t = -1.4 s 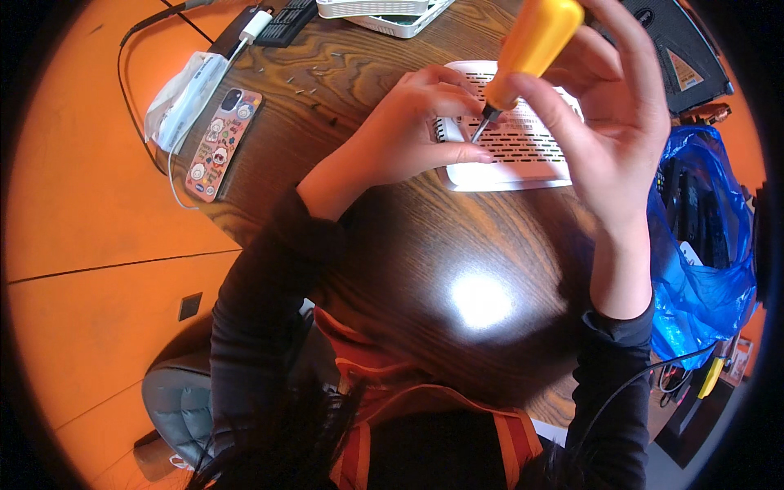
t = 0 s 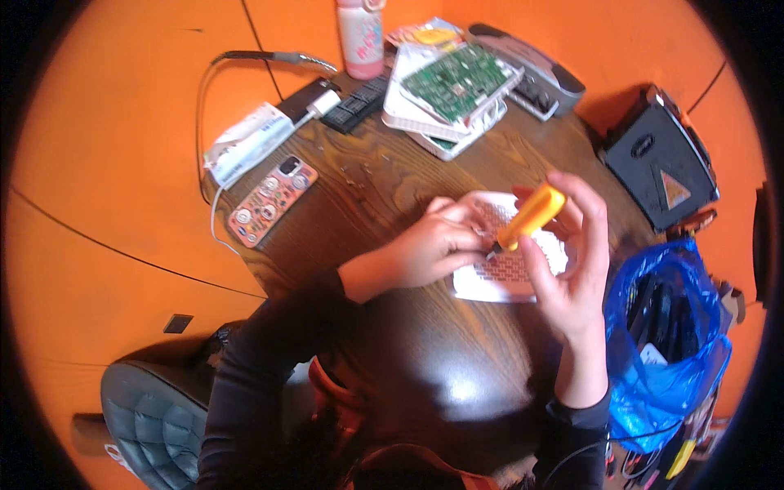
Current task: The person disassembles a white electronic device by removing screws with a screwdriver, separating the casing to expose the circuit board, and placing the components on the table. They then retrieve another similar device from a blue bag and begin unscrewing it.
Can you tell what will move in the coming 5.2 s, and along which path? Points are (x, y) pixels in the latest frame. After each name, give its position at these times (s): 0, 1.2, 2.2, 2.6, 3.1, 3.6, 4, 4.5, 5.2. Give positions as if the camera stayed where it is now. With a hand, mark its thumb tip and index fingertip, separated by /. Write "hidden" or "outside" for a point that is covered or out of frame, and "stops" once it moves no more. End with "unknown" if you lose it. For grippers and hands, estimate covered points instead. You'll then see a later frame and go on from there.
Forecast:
yellow-handled screwdriver: (523, 223) (532, 229) (537, 233) (543, 233) (542, 223) (560, 221) (576, 212) (612, 213) (470, 431)
left hand: (481, 267)/(486, 255) (483, 267)/(485, 254) (483, 272)/(486, 255) (483, 266)/(489, 251) (470, 227)/(481, 226) (471, 262)/(478, 247) (402, 167)/(401, 164) (401, 161)/(398, 145) (452, 221)/(465, 208)
right hand: (521, 236)/(549, 175) (534, 230)/(559, 175) (536, 231)/(551, 181) (538, 223)/(564, 169) (550, 210)/(589, 148) (573, 203)/(613, 147) (610, 207)/(654, 162) (632, 204)/(664, 173) (439, 432)/(456, 403)

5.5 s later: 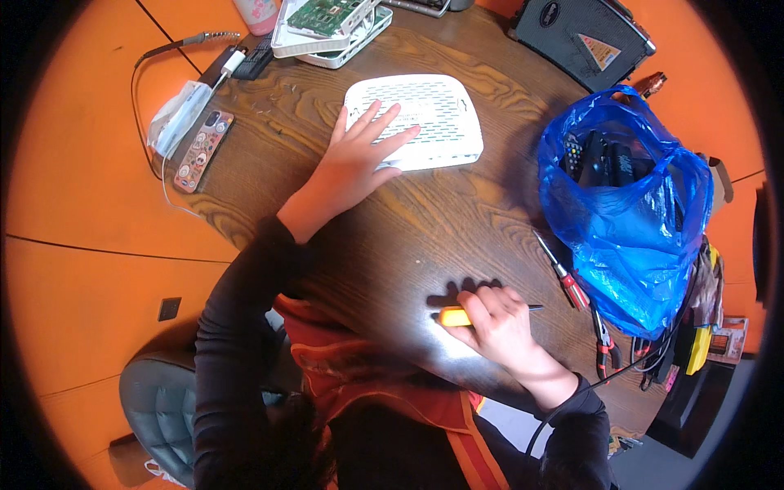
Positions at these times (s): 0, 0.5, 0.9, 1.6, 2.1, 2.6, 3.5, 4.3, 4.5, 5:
white vented set-top box: (413, 121) (416, 261) (415, 260) (407, 265) (395, 298) (396, 298) (385, 238) (400, 227) (393, 233) (380, 227)
yellow-handled screwdriver: (484, 312) (548, 354) (529, 266) (503, 242) stops
red-handled flathead screwdriver: (562, 272) (562, 272) (562, 272) (562, 272) (565, 285) (510, 279) (568, 259) (546, 256) (568, 250) (585, 245)
left hand: (392, 170)/(419, 130) (372, 306)/(357, 238) (377, 306)/(358, 240) (354, 299)/(349, 252) (356, 331)/(345, 291) (366, 362)/(370, 352) (340, 278)/(309, 248) (347, 253)/(334, 220) (342, 255)/(329, 227) (321, 247)/(360, 227)
right hand: (448, 321)/(464, 301) (551, 428)/(582, 350) (515, 283)/(526, 267) (555, 308)/(554, 280) (569, 306)/(580, 290) (494, 318)/(505, 288) (552, 299)/(571, 256) (553, 278)/(573, 265) (578, 268)/(594, 250) (583, 289)/(606, 249)

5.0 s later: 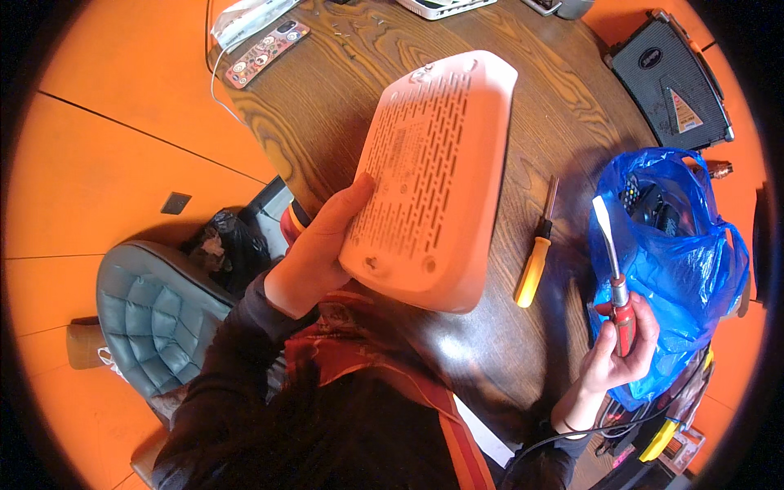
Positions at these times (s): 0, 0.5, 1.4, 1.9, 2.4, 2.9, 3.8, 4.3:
white vented set-top box: (429, 181) (397, 180) (421, 237) (409, 225) (409, 266) (390, 295) (397, 311) (397, 308)
red-handled flathead screwdriver: (619, 284) (622, 280) (531, 263) (547, 251) (569, 275) (536, 284) (528, 309) (506, 319)
left hand: (359, 178)/(407, 175) (351, 209)/(326, 173) (391, 250)/(395, 232) (363, 242)/(349, 177) (349, 246)/(339, 184) (346, 286)/(327, 222) (377, 330)/(347, 247) (377, 332)/(351, 246)
right hand: (602, 326)/(635, 297) (607, 320)/(637, 293) (532, 296)/(545, 266) (555, 287)/(562, 259) (563, 311)/(588, 289) (543, 308)/(553, 288) (533, 337)/(547, 316) (522, 362)/(516, 339)

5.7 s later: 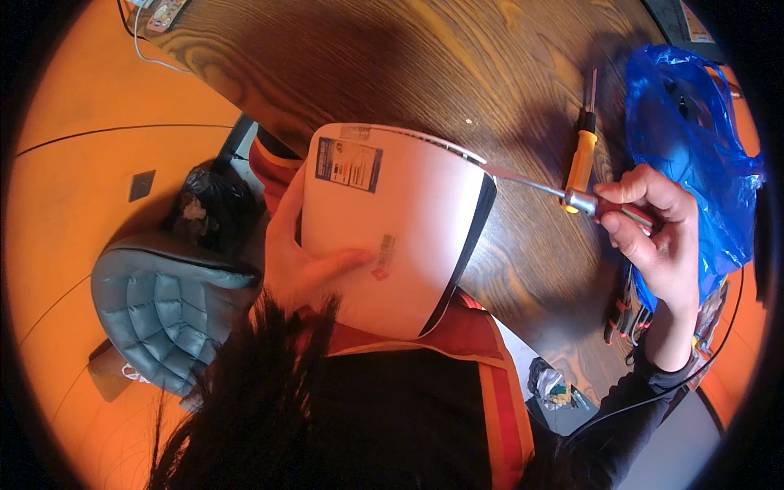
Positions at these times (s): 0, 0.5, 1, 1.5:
white vented set-top box: (396, 228) (397, 235) (421, 253) (491, 131)
red-handled flathead screwdriver: (578, 201) (573, 212) (546, 262) (694, 148)
left hand: (368, 256)/(325, 156) (366, 265)/(330, 166) (394, 298)/(373, 183) (444, 195)/(350, 11)
right hand: (598, 223)/(605, 206) (587, 251)/(598, 214) (559, 290)/(566, 257) (717, 166)/(732, 126)

